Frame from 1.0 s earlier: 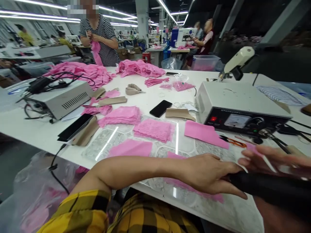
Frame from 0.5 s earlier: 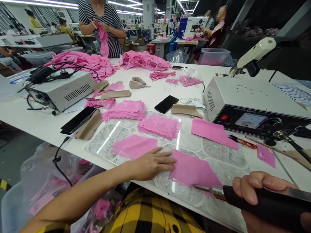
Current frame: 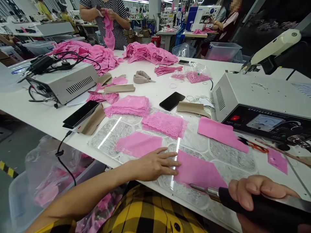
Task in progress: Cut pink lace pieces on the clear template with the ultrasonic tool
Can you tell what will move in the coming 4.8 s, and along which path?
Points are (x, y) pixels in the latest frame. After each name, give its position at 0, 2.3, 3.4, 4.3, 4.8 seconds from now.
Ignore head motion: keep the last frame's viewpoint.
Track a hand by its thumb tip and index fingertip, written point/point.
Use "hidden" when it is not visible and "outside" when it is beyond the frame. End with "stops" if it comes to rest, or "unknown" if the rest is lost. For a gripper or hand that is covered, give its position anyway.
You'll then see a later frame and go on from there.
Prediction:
black handheld ultrasonic tool with metal tip: (266, 210) hidden (193, 179) (195, 181) (198, 179)
left hand: (167, 171)/(177, 175) (162, 178)/(172, 178) (143, 160)/(150, 154) (157, 156)/(162, 152) (153, 161)/(157, 160)

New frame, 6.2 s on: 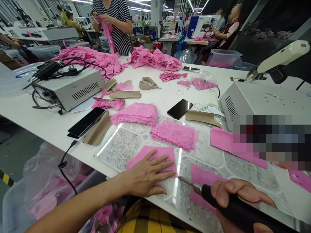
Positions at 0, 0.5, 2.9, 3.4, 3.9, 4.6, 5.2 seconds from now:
black handheld ultrasonic tool with metal tip: (241, 211) hidden hidden hidden (163, 185) (135, 184) (141, 179)
left hand: (166, 195)/(175, 174) (168, 197)/(176, 175) (130, 170)/(133, 171) (128, 173)/(132, 174) (120, 169)/(132, 172) (121, 170)/(133, 172) (117, 171)/(129, 174)

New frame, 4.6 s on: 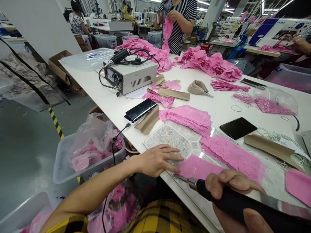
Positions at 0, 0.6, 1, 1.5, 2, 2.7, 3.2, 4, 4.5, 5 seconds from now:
black handheld ultrasonic tool with metal tip: (243, 205) (256, 205) (249, 194) (245, 192) (295, 191) (286, 185) (244, 182) (246, 184) (276, 174) (277, 173)
left hand: (168, 165)/(178, 173) (165, 166)/(176, 173) (165, 166)/(175, 173) (165, 166)/(175, 173) (179, 169)/(189, 169) (178, 158)/(188, 158) (162, 156)/(177, 166) (164, 155)/(179, 164) (188, 166)/(193, 166) (187, 165)/(192, 165)
right hand: (254, 208)/(237, 189) (251, 198)/(241, 187) (246, 190)/(237, 177) (237, 182)/(229, 177) (289, 178)/(284, 172) (280, 173)/(271, 165) (236, 173)/(230, 168) (239, 174)/(233, 168) (258, 159)/(258, 156) (255, 157)/(253, 153)

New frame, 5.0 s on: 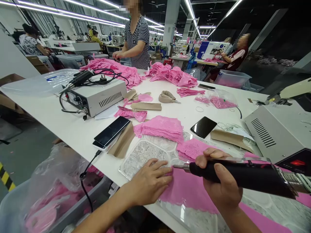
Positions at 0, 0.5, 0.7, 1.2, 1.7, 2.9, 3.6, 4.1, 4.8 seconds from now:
black handheld ultrasonic tool with metal tip: (231, 173) (231, 173) (232, 173) (259, 178) (230, 176) (223, 181) (255, 177) (252, 176) (250, 176)
left hand: (168, 184)/(174, 181) (168, 184)/(173, 181) (167, 183)/(173, 180) (158, 174)/(168, 175) (162, 186)/(171, 189) (155, 190)/(163, 194) (169, 179)/(179, 177) (173, 187)/(182, 180) (177, 197)/(183, 180)
right hand: (214, 162)/(212, 157) (210, 161)/(210, 162) (212, 161)/(212, 159) (244, 164)/(240, 162) (213, 164)/(211, 162) (206, 171)/(205, 171) (238, 164)/(234, 162) (236, 163)/(233, 162) (232, 163)/(229, 160)

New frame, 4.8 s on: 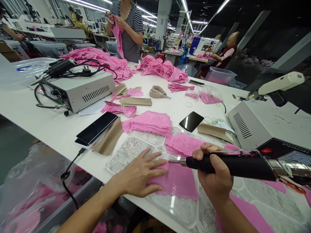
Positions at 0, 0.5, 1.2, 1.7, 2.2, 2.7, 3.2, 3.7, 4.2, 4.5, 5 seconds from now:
black handheld ultrasonic tool with metal tip: (225, 165) (239, 165) (247, 170) (242, 168) (263, 170) (270, 174) (265, 173) (277, 179) (277, 179) (293, 186) (298, 199)
left hand: (162, 190)/(169, 173) (160, 188)/(168, 172) (181, 200)/(184, 188) (182, 200)/(185, 190) (184, 202)/(186, 189) (202, 218)/(199, 195) (201, 218)/(200, 195) (199, 218)/(200, 195) (198, 215)/(200, 194) (198, 216)/(203, 198) (201, 224)/(204, 207)
right hand: (211, 155)/(210, 152) (223, 154)/(221, 152) (229, 157)/(227, 155) (225, 156)/(224, 154) (239, 156)/(238, 155) (247, 159)/(247, 158) (241, 158)/(242, 159) (253, 164)/(251, 163) (247, 164)/(247, 167) (261, 169)/(259, 168) (266, 180)/(263, 178)

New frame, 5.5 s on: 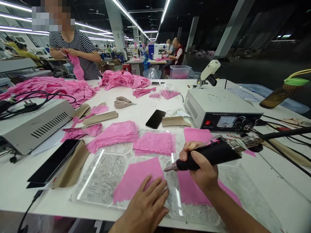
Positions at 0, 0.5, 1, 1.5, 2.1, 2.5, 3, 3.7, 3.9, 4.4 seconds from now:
black handheld ultrasonic tool with metal tip: (208, 156) (233, 156) (230, 155) (234, 160) (239, 163) (236, 166) (292, 161) (287, 167) (285, 166) (278, 167)
left hand: (166, 206)/(172, 192) (192, 208)/(192, 190) (188, 209)/(190, 195) (188, 213)/(190, 199) (190, 222)/(189, 204) (194, 224)/(190, 201) (193, 201)/(197, 192) (213, 200)/(212, 185) (216, 200)/(214, 185) (204, 198)/(204, 183)
right hand: (192, 151)/(192, 150) (218, 150)/(215, 148) (211, 148)/(210, 150) (217, 154)/(215, 153) (221, 158)/(218, 157) (218, 162)/(216, 161) (269, 151)/(263, 150) (267, 158)/(264, 156) (265, 157)/(261, 156) (260, 158)/(259, 157)

